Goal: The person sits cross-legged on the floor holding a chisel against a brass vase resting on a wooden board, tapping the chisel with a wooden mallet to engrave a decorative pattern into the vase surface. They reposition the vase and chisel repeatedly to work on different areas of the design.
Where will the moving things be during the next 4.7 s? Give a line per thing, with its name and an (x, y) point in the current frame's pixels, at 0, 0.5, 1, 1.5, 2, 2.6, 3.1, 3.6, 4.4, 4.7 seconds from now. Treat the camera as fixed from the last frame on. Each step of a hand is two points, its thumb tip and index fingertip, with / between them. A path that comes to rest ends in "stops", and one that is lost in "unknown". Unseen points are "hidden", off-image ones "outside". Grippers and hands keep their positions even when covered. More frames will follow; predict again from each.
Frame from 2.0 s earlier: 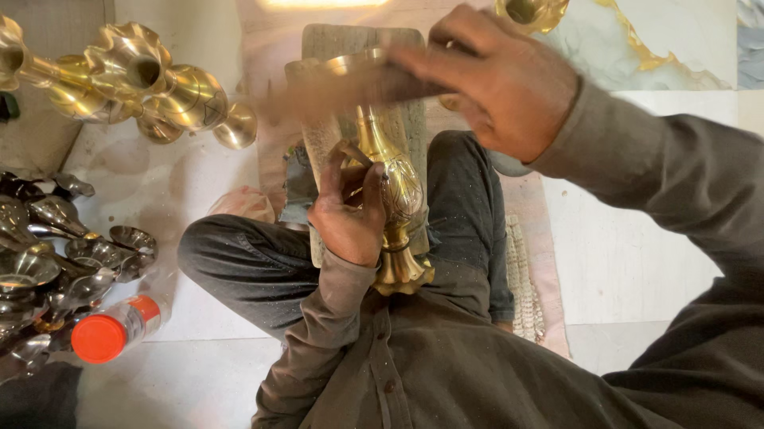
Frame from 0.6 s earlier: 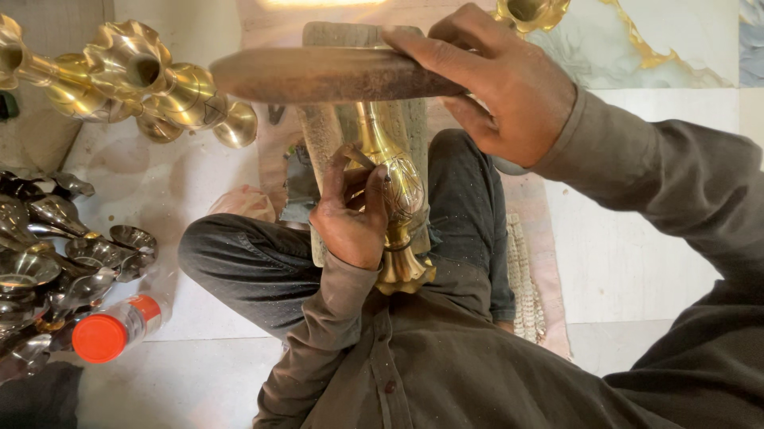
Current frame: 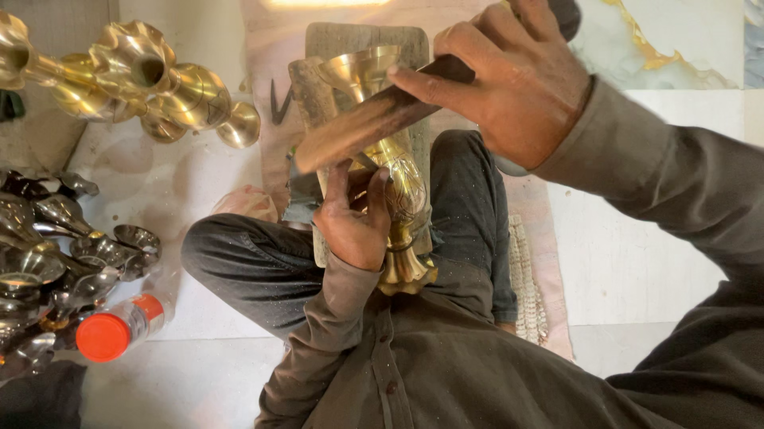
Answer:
wooden mallet stick: (424, 95) (371, 68) (401, 100) (421, 97) (409, 98) (425, 103) (429, 104) (430, 99) (410, 101) (383, 102)
right hand: (458, 94)/(401, 83) (452, 103)/(410, 46) (455, 89)/(382, 83) (459, 89)/(401, 77) (461, 90)/(397, 70) (460, 97)/(401, 80) (453, 103)/(401, 90) (468, 90)/(403, 84) (452, 88)/(405, 65) (461, 120)/(419, 64)

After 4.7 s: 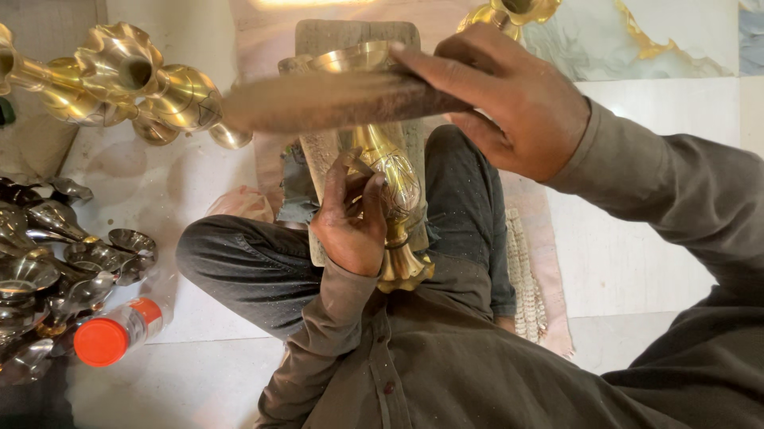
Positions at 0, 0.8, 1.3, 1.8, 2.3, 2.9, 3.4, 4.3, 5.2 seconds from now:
wooden mallet stick: (376, 98) (387, 89) (387, 72) (388, 56) (387, 53) (429, 100) (437, 94) (393, 65) (435, 110)
right hand: (456, 115)/(412, 59) (463, 89)/(407, 61) (460, 103)/(424, 36) (473, 96)/(430, 46) (459, 102)/(427, 29) (478, 87)/(412, 80) (485, 80)/(424, 70) (464, 109)/(431, 37) (488, 92)/(425, 88)

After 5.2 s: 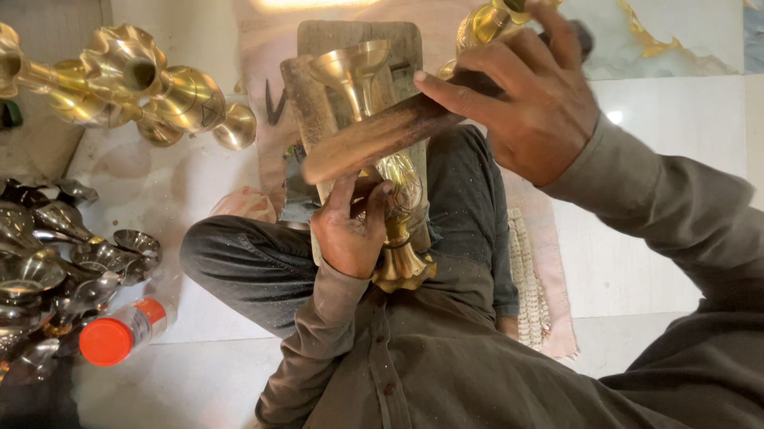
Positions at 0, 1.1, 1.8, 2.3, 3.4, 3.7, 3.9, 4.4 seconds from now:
wooden mallet stick: (436, 110) (445, 161) (416, 145) (410, 135) (458, 179) (470, 176) (471, 177) (483, 169)
small metal chisel: (371, 175) (252, 187) (328, 228) hidden (387, 156) (401, 143) (407, 143) (412, 140)
engraved brass vase: (390, 180) (390, 180) (376, 174) (373, 171) (394, 187) stops
left hand: (383, 186)/(365, 155) (269, 187)/(234, 171) (330, 229)/(321, 213) (309, 136)/(325, 134) (389, 165)/(393, 136) (403, 162)/(408, 123) (409, 167)/(415, 117) (408, 166)/(417, 115)
right hand: (489, 91)/(426, 87) (455, 203)/(457, 161) (395, 198)/(388, 160) (382, 195)/(380, 156) (483, 220)/(477, 170) (500, 215)/(493, 165) (501, 214)/(489, 165) (521, 189)/(503, 148)

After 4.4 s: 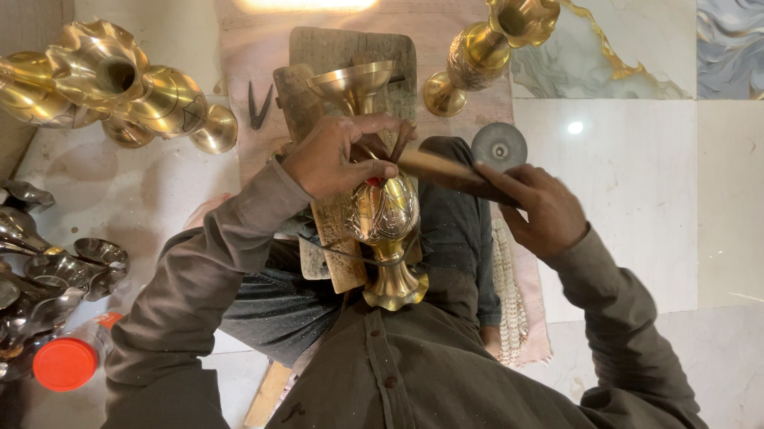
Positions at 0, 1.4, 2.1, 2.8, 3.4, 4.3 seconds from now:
wooden mallet stick: (466, 179) (500, 172) (565, 160) (508, 124) (519, 143) (499, 150)
small metal chisel: (399, 149) (420, 169) (414, 171) (403, 152) (410, 159) (411, 166)
left hand: (394, 175)/(403, 124) (398, 185)/(432, 158) (396, 188)/(425, 155) (395, 175)/(411, 128) (395, 180)/(420, 146) (395, 184)/(421, 150)
right hand: (501, 199)/(485, 159) (521, 210)/(532, 171) (517, 211)/(544, 170) (501, 186)/(518, 140) (509, 187)/(526, 139) (515, 187)/(525, 149)

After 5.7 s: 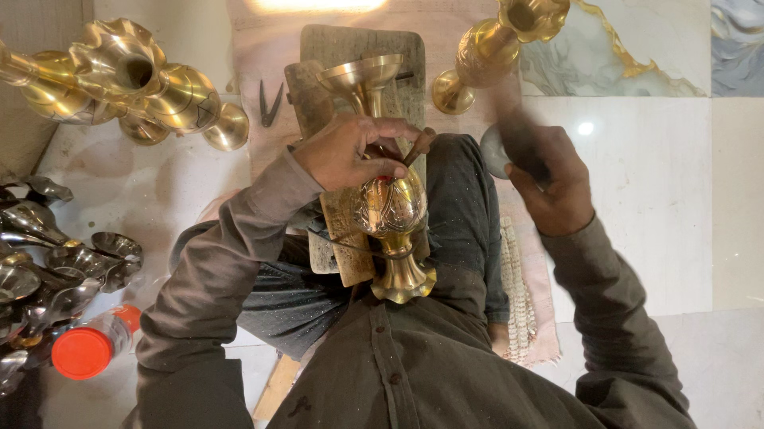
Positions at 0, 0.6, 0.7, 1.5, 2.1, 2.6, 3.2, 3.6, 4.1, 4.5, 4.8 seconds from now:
wooden mallet stick: (516, 123) (518, 143) (561, 97) (489, 137) (531, 108) (543, 100) (475, 160) (502, 121) (518, 118) (470, 141) (470, 140)
left hand: (403, 174)/(420, 132) (401, 177)/(421, 136) (402, 178)/(422, 137) (402, 174)/(417, 133) (405, 178)/(419, 132) (402, 180)/(420, 139) (402, 178)/(416, 142) (403, 178)/(416, 136) (401, 183)/(416, 141) stops
right hand: (513, 169)/(527, 115) (520, 172)/(543, 118) (518, 170)/(547, 114) (508, 181)/(505, 133) (512, 163)/(521, 116) (513, 158)/(533, 107) (504, 178)/(490, 138) (512, 165)/(520, 110) (514, 164)/(523, 111) (513, 172)/(498, 128) (511, 171)/(495, 128)

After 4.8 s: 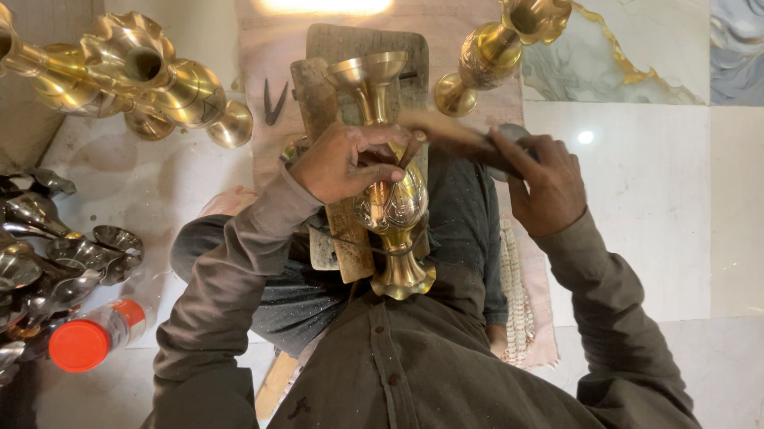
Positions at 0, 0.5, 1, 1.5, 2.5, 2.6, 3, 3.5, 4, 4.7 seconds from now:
wooden mallet stick: (472, 143) (470, 132) (473, 140) (475, 134) (537, 89) (474, 137) (472, 151) (454, 166) (454, 134) (387, 84)
small metal chisel: (407, 155) (410, 155) (407, 162) (407, 161) (405, 164) (405, 164) (385, 151) (351, 166) (360, 161) (356, 158)
left hand: (404, 178)/(415, 147) (403, 182)/(416, 146) (399, 183)/(413, 148) (400, 181)/(413, 144) (398, 183)/(410, 146) (398, 184)/(410, 147) (388, 162)/(395, 128) (370, 175)/(356, 155) (375, 172)/(351, 147) (371, 170)/(347, 141)
right hand: (512, 175)/(497, 131) (517, 161)/(502, 115) (518, 170)/(508, 131) (511, 158)/(517, 115) (510, 161)/(522, 118) (522, 166)/(509, 127) (505, 187)/(500, 142) (477, 206)/(475, 158) (496, 134)/(490, 115) (453, 79)/(435, 58)

